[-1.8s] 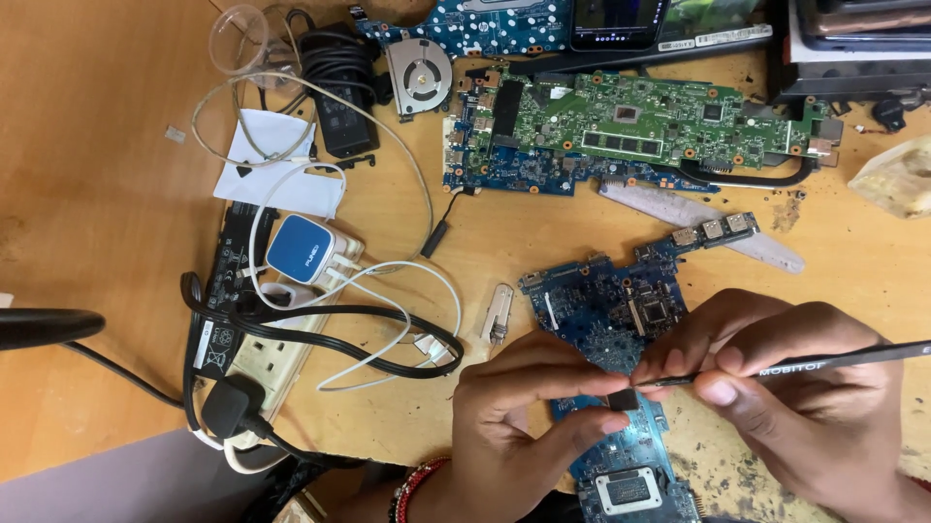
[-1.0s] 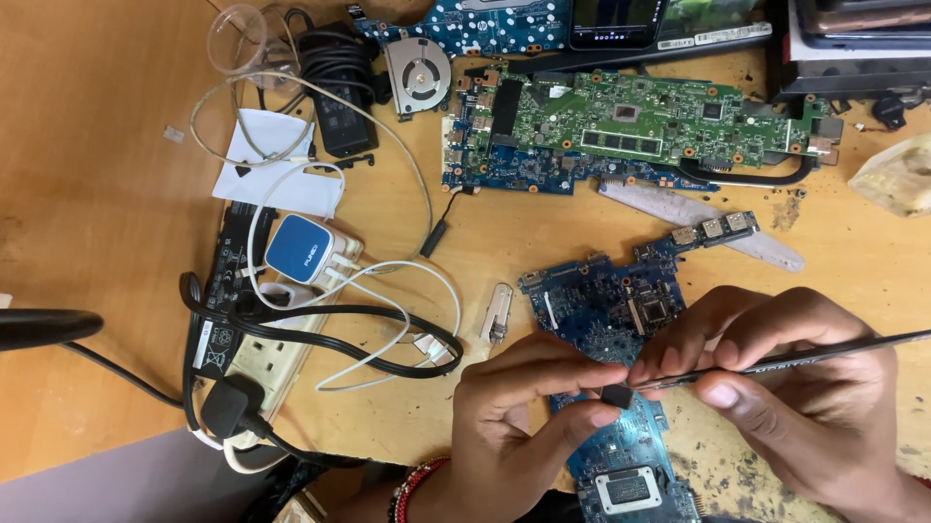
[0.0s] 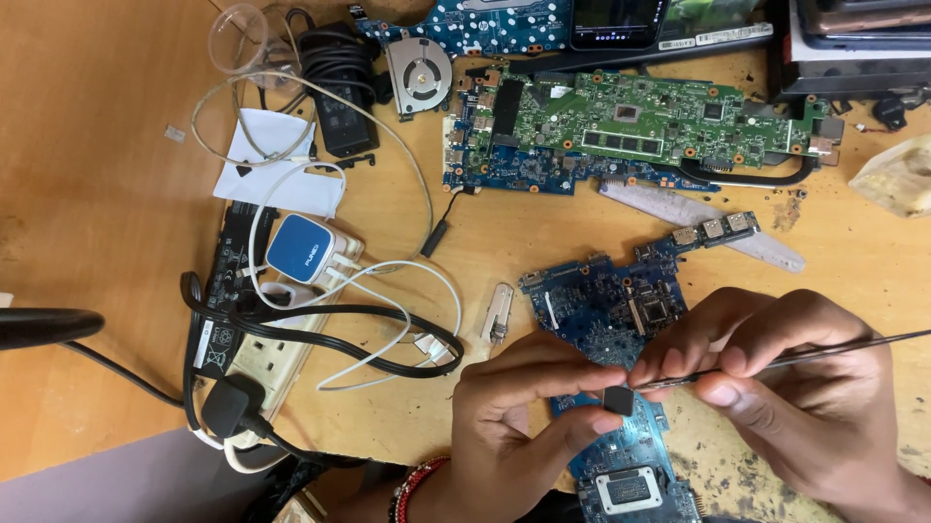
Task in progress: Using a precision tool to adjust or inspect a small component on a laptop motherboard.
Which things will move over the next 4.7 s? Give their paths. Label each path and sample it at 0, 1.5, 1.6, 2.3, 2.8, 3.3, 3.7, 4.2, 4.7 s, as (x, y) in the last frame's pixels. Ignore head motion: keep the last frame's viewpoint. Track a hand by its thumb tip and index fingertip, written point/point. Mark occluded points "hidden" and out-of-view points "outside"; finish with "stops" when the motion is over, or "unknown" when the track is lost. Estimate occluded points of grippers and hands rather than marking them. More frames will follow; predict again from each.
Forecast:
black precision tweezers: (786, 359) (782, 352) (778, 363) (774, 389) (773, 390) (772, 383) (770, 381) stops
right hand: (712, 387)/(730, 365) (713, 380)/(717, 348) (708, 378)/(709, 353) (699, 389)/(698, 374) (693, 386)/(695, 373) (693, 383)/(699, 373) (691, 382)/(699, 372) (699, 380)/(702, 367) (703, 382)/(707, 366)

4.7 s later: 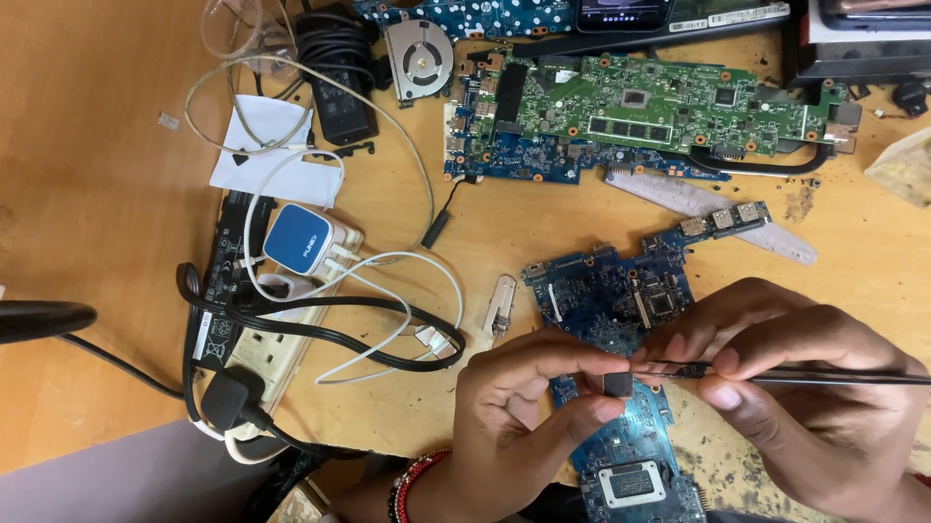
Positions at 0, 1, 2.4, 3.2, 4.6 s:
black precision tweezers: (786, 375) (787, 375) (787, 357) (788, 357) (795, 347)
left hand: (618, 399)/(622, 363) (618, 400)/(622, 364) (617, 399)/(623, 366) (619, 403)/(625, 370) (605, 384)/(618, 350)
right hand: (714, 380)/(718, 364) (712, 379)/(716, 362) (716, 371)/(713, 355) (716, 370)/(713, 360) (738, 363)/(726, 338)

